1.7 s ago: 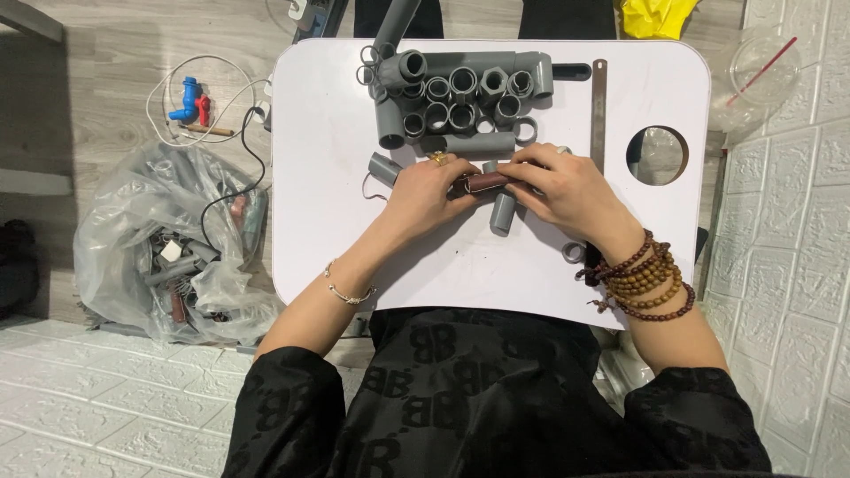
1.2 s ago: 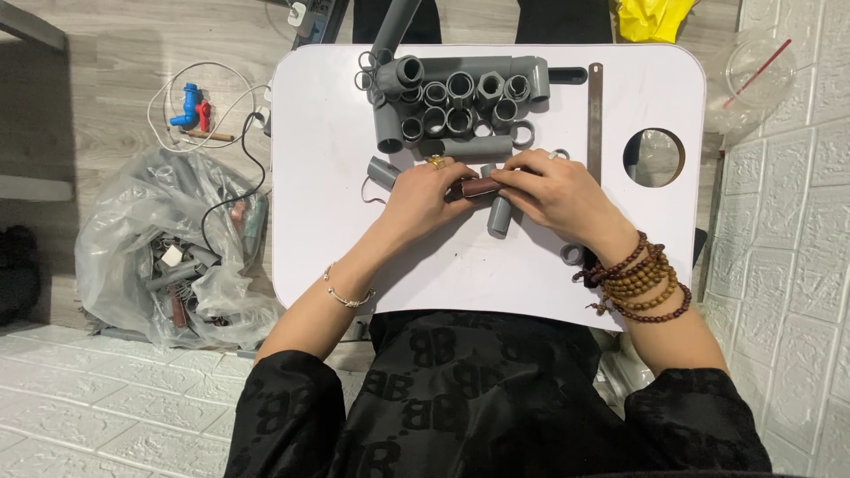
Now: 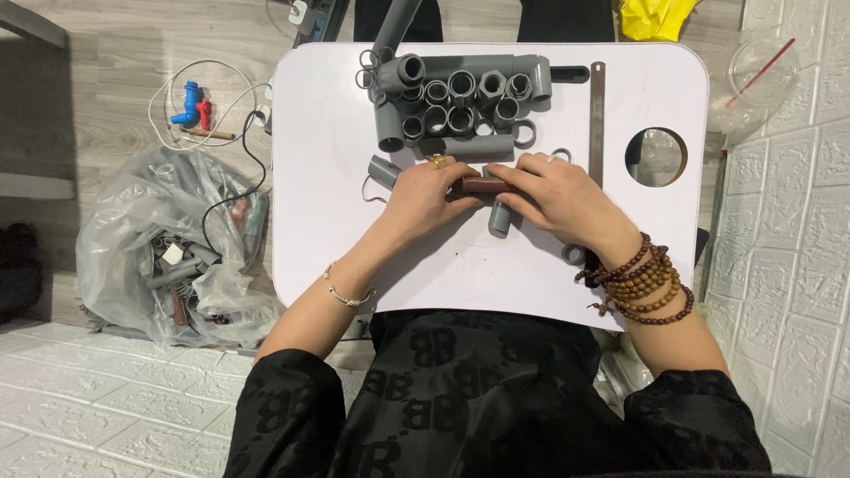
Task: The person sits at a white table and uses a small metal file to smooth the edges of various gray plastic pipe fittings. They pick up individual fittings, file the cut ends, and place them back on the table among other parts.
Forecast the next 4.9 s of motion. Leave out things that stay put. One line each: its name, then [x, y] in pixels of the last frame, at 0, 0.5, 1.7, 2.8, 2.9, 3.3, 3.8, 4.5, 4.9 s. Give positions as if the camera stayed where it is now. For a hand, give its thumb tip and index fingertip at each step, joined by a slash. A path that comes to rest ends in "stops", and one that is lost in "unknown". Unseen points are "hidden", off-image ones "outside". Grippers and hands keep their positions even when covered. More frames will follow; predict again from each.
right hand: [498, 190]/[490, 167] [491, 191]/[482, 167] [499, 190]/[488, 176] [496, 197]/[487, 184] [497, 197]/[487, 185] [499, 197]/[489, 183] [505, 189]/[499, 175] [493, 192]/[485, 176] [497, 191]/[488, 174]

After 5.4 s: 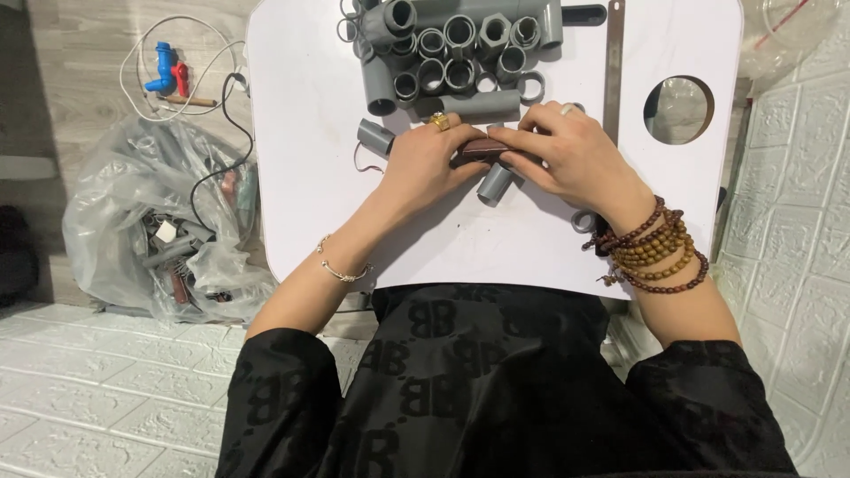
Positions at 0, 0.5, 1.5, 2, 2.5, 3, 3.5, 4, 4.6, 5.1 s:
right hand: [500, 151]/[494, 133] [504, 148]/[503, 128] [507, 143]/[502, 127] [517, 142]/[512, 125] [509, 154]/[504, 136] [507, 160]/[502, 142] [508, 159]/[505, 143] [500, 163]/[498, 147] [510, 160]/[507, 144] [500, 161]/[496, 147]

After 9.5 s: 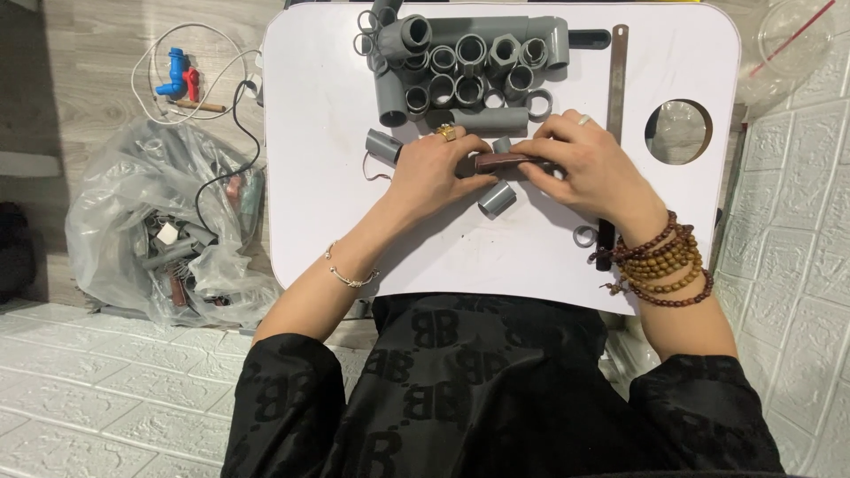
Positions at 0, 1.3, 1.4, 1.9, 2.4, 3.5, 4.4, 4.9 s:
brown folded sanding strip: [517, 162] [511, 161] [517, 159] [507, 163] [513, 160] [516, 165] [505, 172] [504, 175]
right hand: [518, 164]/[516, 152] [515, 165]/[513, 150] [520, 162]/[518, 147] [512, 165]/[510, 150] [519, 165]/[517, 150] [519, 167]/[517, 154] [512, 175]/[511, 165] [508, 179]/[507, 169]

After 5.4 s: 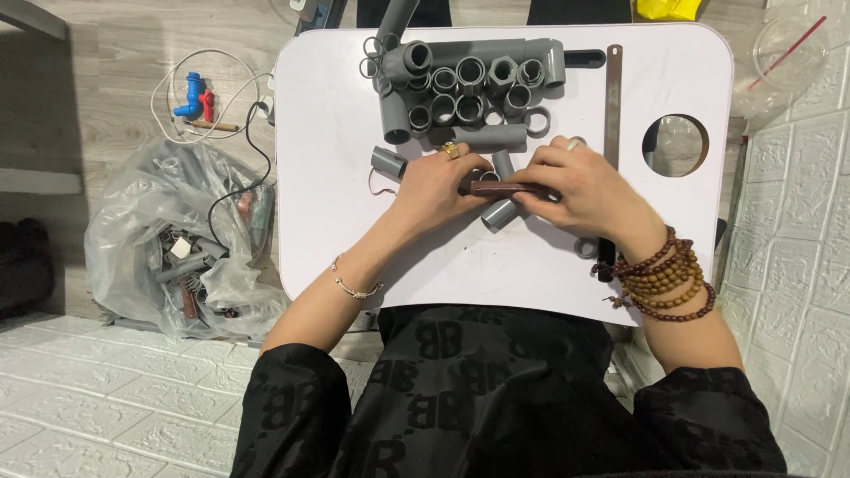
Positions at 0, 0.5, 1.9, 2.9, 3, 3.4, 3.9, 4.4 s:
brown folded sanding strip: [513, 190] [512, 191] [527, 180] [522, 186] [524, 185] [518, 183] [527, 178] [525, 182]

